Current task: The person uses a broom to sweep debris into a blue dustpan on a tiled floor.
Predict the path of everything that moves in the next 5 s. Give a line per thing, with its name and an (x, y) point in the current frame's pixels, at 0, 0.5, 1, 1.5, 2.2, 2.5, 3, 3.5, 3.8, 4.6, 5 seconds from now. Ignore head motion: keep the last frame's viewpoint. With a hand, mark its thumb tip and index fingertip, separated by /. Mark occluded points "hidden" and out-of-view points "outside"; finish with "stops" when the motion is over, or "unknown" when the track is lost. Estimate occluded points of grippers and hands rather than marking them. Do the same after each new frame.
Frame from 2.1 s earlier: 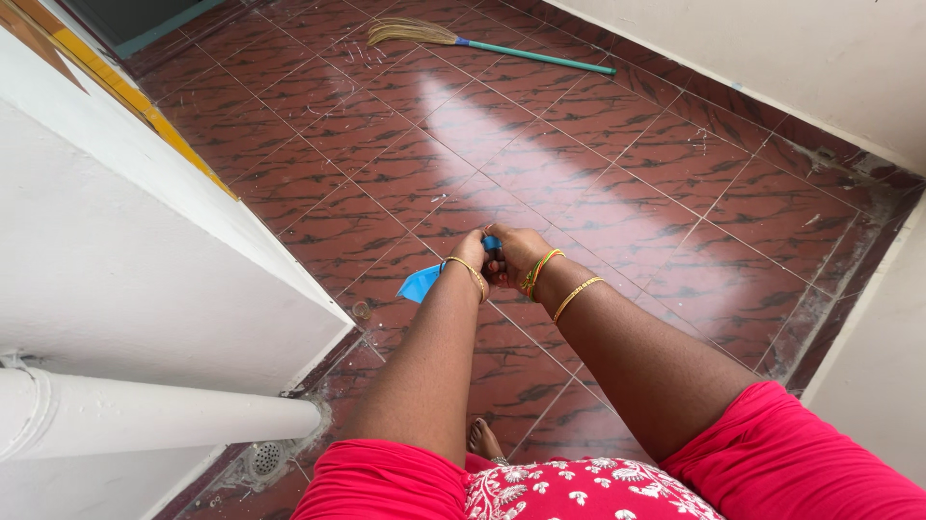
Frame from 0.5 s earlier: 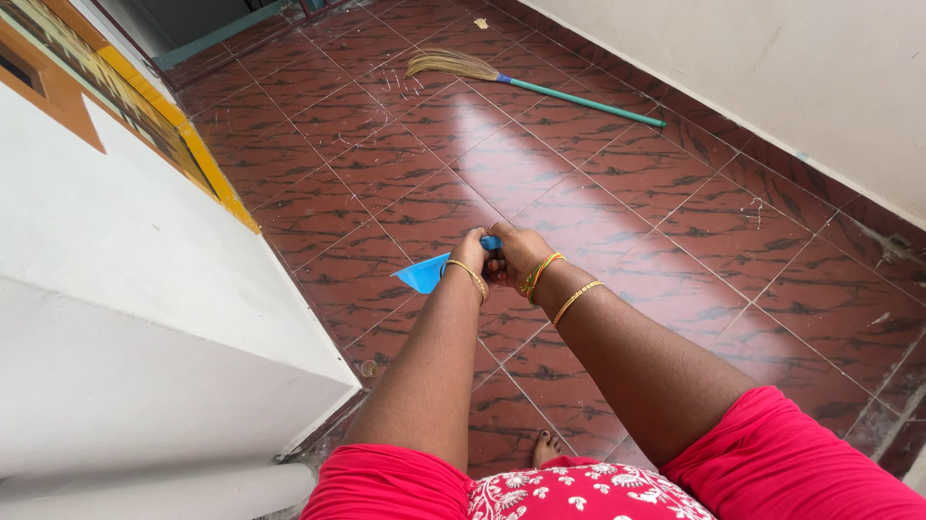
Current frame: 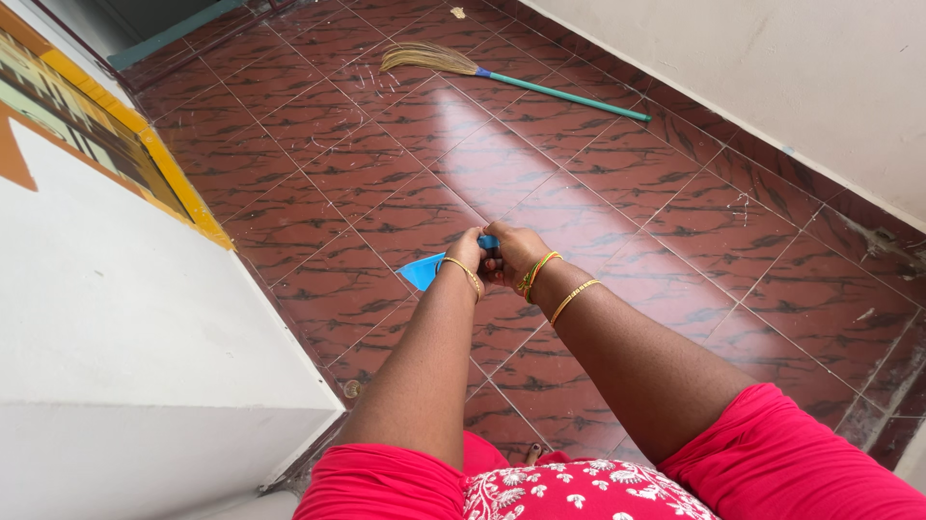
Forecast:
blue plastic dustpan: (424, 270) (400, 210) (352, 181) (337, 145) (383, 57) (392, 39) (370, 1) outside outside outside outside
left hand: (482, 229)/(493, 244) (455, 182)/(462, 197) (401, 164)/(401, 175) (382, 126)/(386, 136) (406, 68)/(409, 74) (414, 47)/(419, 58) (386, 16)/(393, 32) outside outside outside outside
right hand: (485, 227)/(485, 242) (449, 173)/(449, 188) (391, 155)/(391, 167) (372, 110)/(375, 121) (398, 54)/(402, 67) (408, 40)/(409, 49) (382, 1)/(380, 10) outside outside outside outside

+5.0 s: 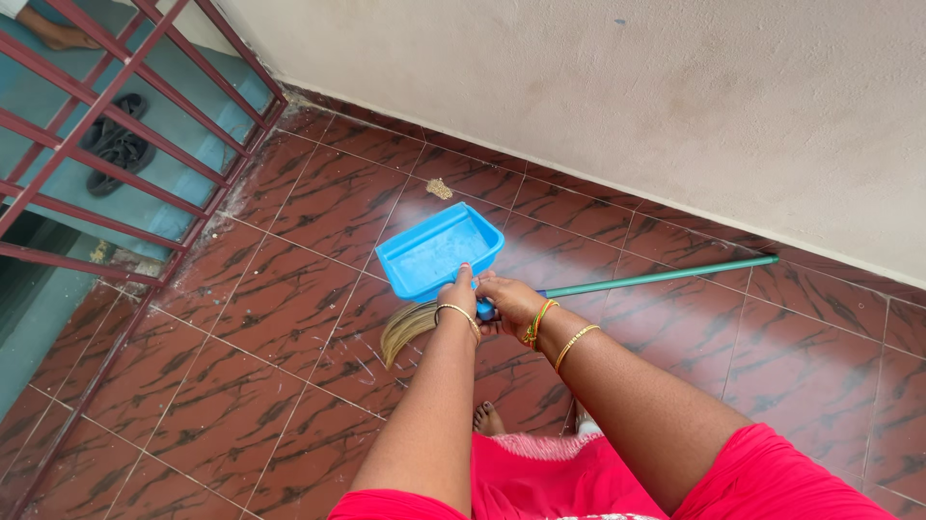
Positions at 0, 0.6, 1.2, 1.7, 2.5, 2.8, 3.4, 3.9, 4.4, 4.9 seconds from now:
blue plastic dustpan: (440, 253) (469, 223) (442, 236) (451, 250) (474, 254) (453, 269) (456, 284) (465, 286) (458, 276) (453, 270)
grass broom with green handle: (558, 292) (558, 292) (558, 292) (558, 292) (558, 292) (558, 292) (559, 306) (563, 310) (538, 297) (539, 295)
left hand: (464, 265)/(483, 271) (491, 230)/(508, 237) (472, 245)/(485, 250) (481, 254)/(493, 261) (504, 264)/(509, 266) (488, 271)/(492, 274) (488, 288)/(490, 291) (496, 293)/(500, 296) (493, 283)/(492, 284) (490, 275)/(491, 276)
right hand: (474, 289)/(470, 292) (513, 245)/(512, 250) (498, 256)/(489, 261) (507, 262)/(499, 271) (531, 266)/(522, 277) (532, 264)/(523, 275) (560, 306)/(556, 295) (568, 306)/(565, 303) (543, 300)/(536, 292) (547, 307)/(536, 285)

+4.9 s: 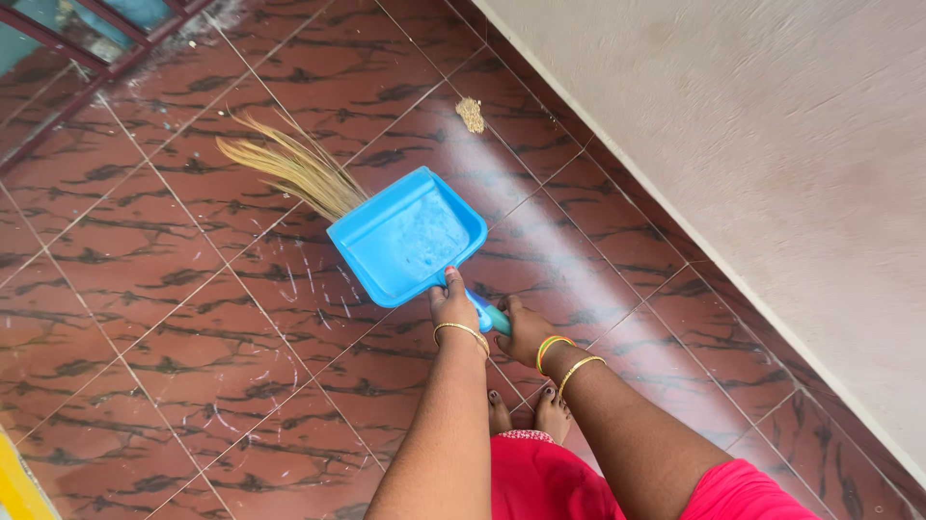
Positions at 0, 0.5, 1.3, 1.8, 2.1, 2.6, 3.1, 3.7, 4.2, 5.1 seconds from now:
blue plastic dustpan: (409, 240) (383, 197) (416, 169) (417, 159) (391, 163) (394, 156) (320, 144) (170, 188) (171, 142) (199, 10)
grass broom with green handle: (499, 321) (472, 311) (489, 320) (505, 318) (520, 300) (524, 281) (440, 290) (286, 280) (258, 239) (267, 132)
left hand: (451, 269)/(456, 268) (433, 252)/(442, 247) (454, 221)/(458, 222) (453, 204)/(459, 212) (435, 205)/(437, 209) (428, 208)/(449, 215) (348, 200)/(378, 208) (214, 224)/(215, 237) (189, 196)/(219, 203) (205, 71)/(240, 88)
right hand: (500, 340)/(504, 305) (470, 320)/(467, 288) (474, 340)/(477, 304) (501, 346)/(513, 311) (526, 336)/(535, 308) (530, 314)/(532, 308) (448, 312)/(466, 301) (310, 304)/(335, 303) (280, 260)/(309, 268) (280, 153)/(308, 178)

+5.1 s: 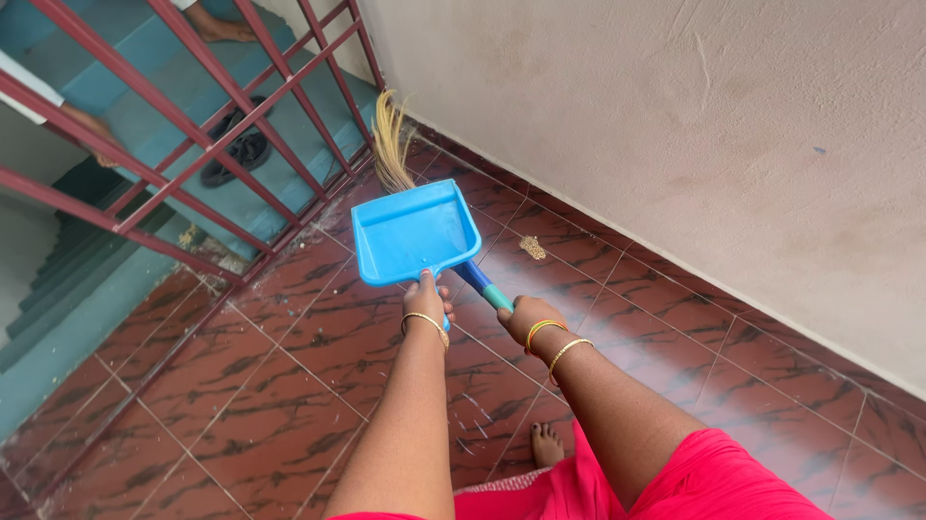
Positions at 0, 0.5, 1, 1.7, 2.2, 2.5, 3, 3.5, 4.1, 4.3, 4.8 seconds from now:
blue plastic dustpan: (417, 235) (358, 218) (412, 210) (375, 155) (355, 168) (351, 170) (351, 173) (371, 171) (372, 158) (380, 168) (385, 178)
grass broom with green handle: (498, 300) (429, 307) (456, 300) (396, 273) (373, 261) (380, 254) (374, 271) (427, 268) (388, 236) (391, 242) (388, 255)
left hand: (425, 271)/(440, 276) (363, 254)/(377, 261) (406, 245)/(418, 255) (370, 192)/(383, 201) (350, 199)/(362, 209) (348, 199)/(361, 209) (347, 202)/(361, 211) (366, 201)/(380, 209) (365, 188)/(377, 196) (373, 198)/(385, 208) (376, 208)/(388, 216)
right hand: (502, 312)/(514, 324) (425, 317)/(437, 324) (454, 316)/(470, 302) (411, 307)/(409, 314) (381, 296)/(386, 304) (385, 289)/(392, 301) (371, 298)/(382, 291) (415, 312)/(431, 309) (383, 255)/(410, 259) (385, 263)/(398, 267) (381, 265)/(386, 280)

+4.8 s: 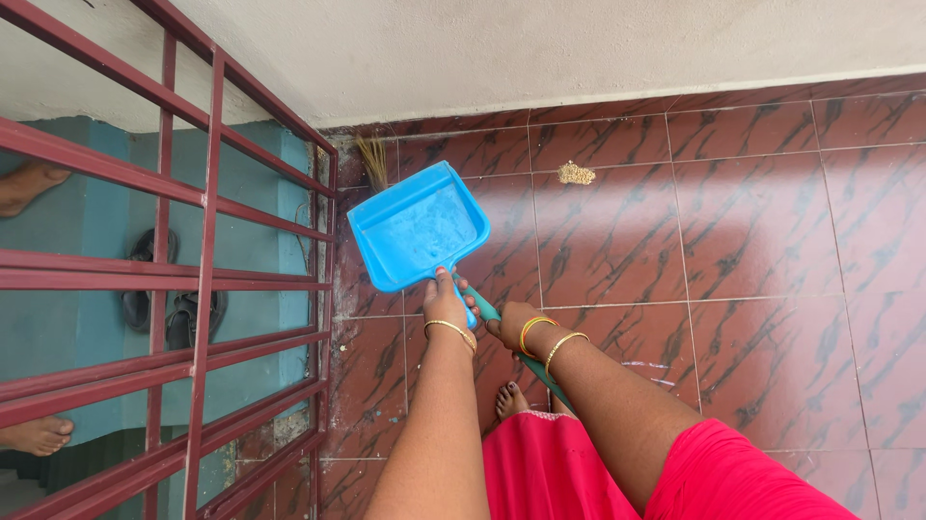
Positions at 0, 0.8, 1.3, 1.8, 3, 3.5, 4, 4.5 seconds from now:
blue plastic dustpan: (420, 228) (435, 229) (508, 253) (528, 254) (524, 240) (515, 238) (413, 232) (359, 241)
grass broom with green handle: (483, 306) (531, 282) (597, 294) (630, 304) (583, 296) (582, 345) (485, 350) (435, 280)
left hand: (440, 270)/(456, 268) (459, 273)/(473, 270) (535, 294)/(546, 289) (553, 299)/(563, 293) (546, 287)/(558, 282) (540, 285)/(552, 278) (439, 277)/(453, 271) (388, 280)/(405, 275)
right hand: (490, 324)/(502, 334) (570, 346)/(567, 345) (638, 373)/(639, 357) (668, 380)/(669, 364) (622, 369)/(620, 365) (610, 384)/(604, 366) (514, 379)/(510, 366) (467, 319)/(468, 319)

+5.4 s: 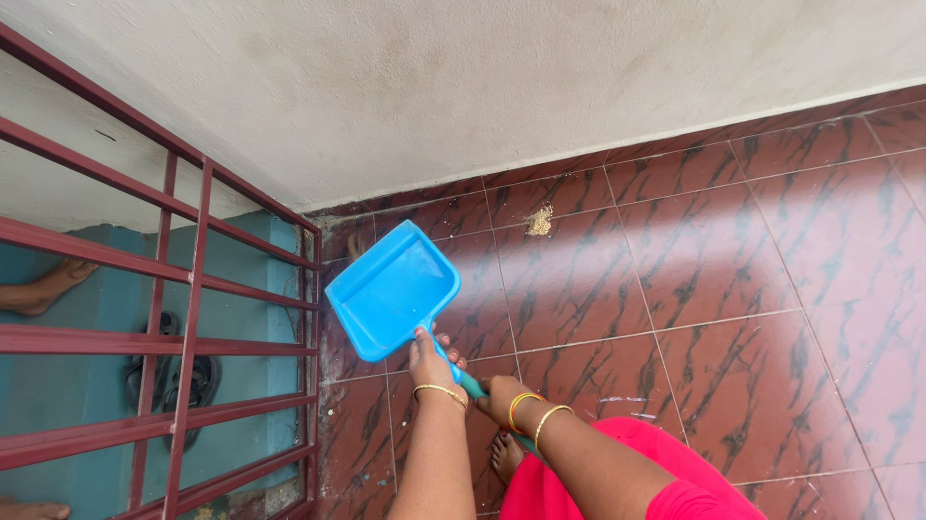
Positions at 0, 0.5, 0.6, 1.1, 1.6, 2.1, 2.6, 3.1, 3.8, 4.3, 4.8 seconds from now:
blue plastic dustpan: (394, 292) (411, 291) (427, 286) (471, 290) (492, 286) (499, 291) (505, 275) (434, 290) (346, 286) (413, 273) (470, 287)
grass broom with green handle: (469, 383) (520, 316) (518, 316) (528, 346) (564, 340) (602, 328) (581, 324) (508, 346) (447, 311) (523, 315) (579, 324)
left hand: (418, 329)/(433, 323) (436, 327)/(450, 321) (452, 323)/(466, 317) (493, 331)/(507, 326) (515, 328)/(528, 324) (523, 333)/(536, 329) (529, 316)/(543, 311) (461, 328)/(477, 320) (370, 322)/(386, 314) (438, 312)/(452, 307) (494, 332)/(507, 324)
right hand: (480, 401)/(482, 396) (564, 389)/(563, 374) (569, 397)/(571, 376) (578, 414)/(574, 394) (617, 414)/(612, 388) (648, 406)/(644, 380) (643, 409)/(643, 398) (568, 410)/(569, 396) (490, 364)/(494, 365) (562, 379)/(561, 379) (623, 397)/(617, 399)

